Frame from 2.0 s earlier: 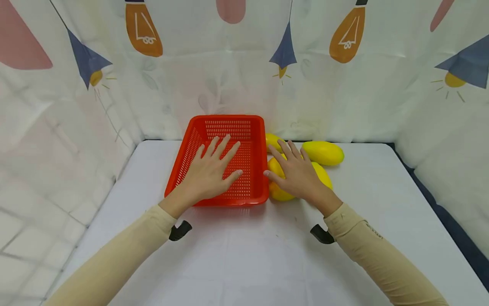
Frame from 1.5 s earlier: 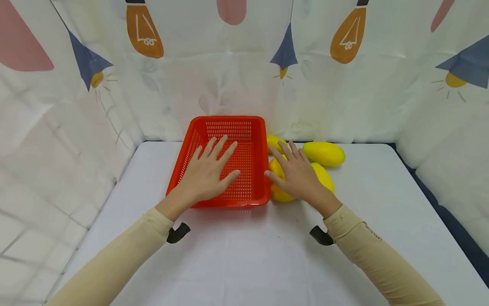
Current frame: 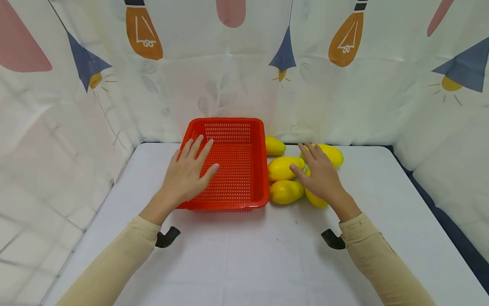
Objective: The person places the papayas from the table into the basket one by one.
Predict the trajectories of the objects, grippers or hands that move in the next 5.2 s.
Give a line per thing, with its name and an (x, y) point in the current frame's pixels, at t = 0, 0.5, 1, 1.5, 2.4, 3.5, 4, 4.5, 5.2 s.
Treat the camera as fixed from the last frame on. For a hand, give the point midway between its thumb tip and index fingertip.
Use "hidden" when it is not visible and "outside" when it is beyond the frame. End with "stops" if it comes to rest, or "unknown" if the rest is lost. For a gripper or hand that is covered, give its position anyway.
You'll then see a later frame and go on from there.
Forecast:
left hand: (207, 154) (197, 151) (188, 151) (180, 150) (173, 151) (169, 157) (168, 159) stops
right hand: (289, 155) (295, 155) (298, 155) (302, 156) (308, 161) unknown

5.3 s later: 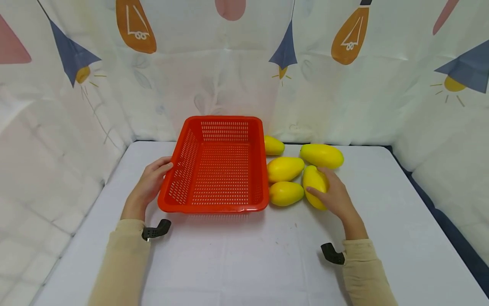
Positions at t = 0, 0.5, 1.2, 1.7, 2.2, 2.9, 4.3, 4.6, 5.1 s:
large yellow papaya: (316, 188) (316, 187) (316, 186) (317, 183) (315, 181) (309, 177) (297, 172) (295, 171) (291, 169)
right hand: (307, 178) (308, 182) (309, 181) (310, 176) (309, 174) (302, 170) (289, 164) (287, 164) (283, 163)

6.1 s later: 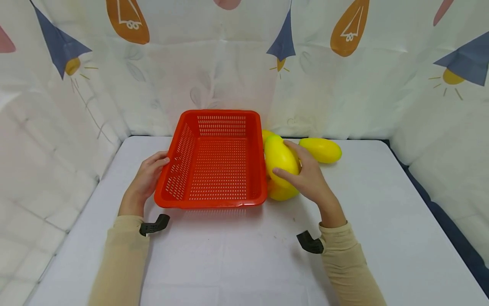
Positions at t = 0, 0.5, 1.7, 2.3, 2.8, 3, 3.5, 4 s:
large yellow papaya: (281, 162) (275, 160) (261, 160) (253, 161) (245, 163) (242, 165) (234, 168) (226, 173)
right hand: (272, 156) (266, 156) (250, 155) (242, 156) (232, 158) (229, 160) (221, 164) (213, 169)

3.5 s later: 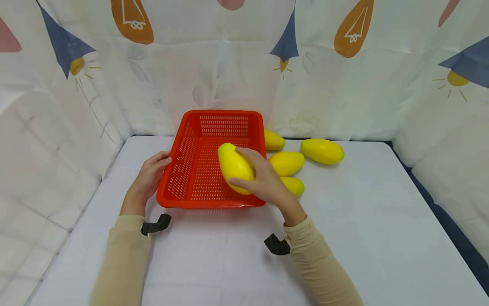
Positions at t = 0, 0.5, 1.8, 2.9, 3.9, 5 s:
large yellow papaya: (236, 168) (229, 173) (222, 176) (218, 182) (219, 185) (224, 188)
right hand: (223, 165) (215, 169) (207, 174) (201, 183) (203, 185) (214, 171)

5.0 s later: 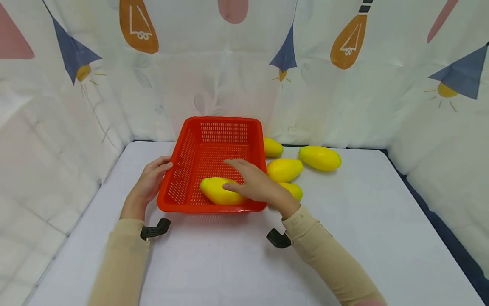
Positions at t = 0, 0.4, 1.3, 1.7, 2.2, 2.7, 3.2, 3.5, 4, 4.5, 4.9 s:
right hand: (215, 175) (223, 171) (244, 168) (253, 168) (266, 170) (276, 174) (282, 177) (284, 180) (286, 182) (286, 186) (285, 187)

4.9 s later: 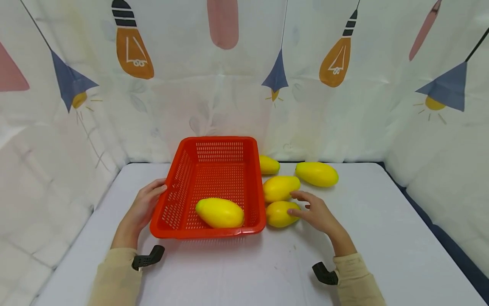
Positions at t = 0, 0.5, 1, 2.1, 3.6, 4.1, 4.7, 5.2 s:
small yellow papaya: (283, 214) (282, 214) (283, 215) (283, 214) (286, 199) (280, 191) (269, 190) (262, 190)
right hand: (282, 204) (280, 207) (272, 211) (271, 211) (278, 194) (272, 185) (260, 184) (252, 184)

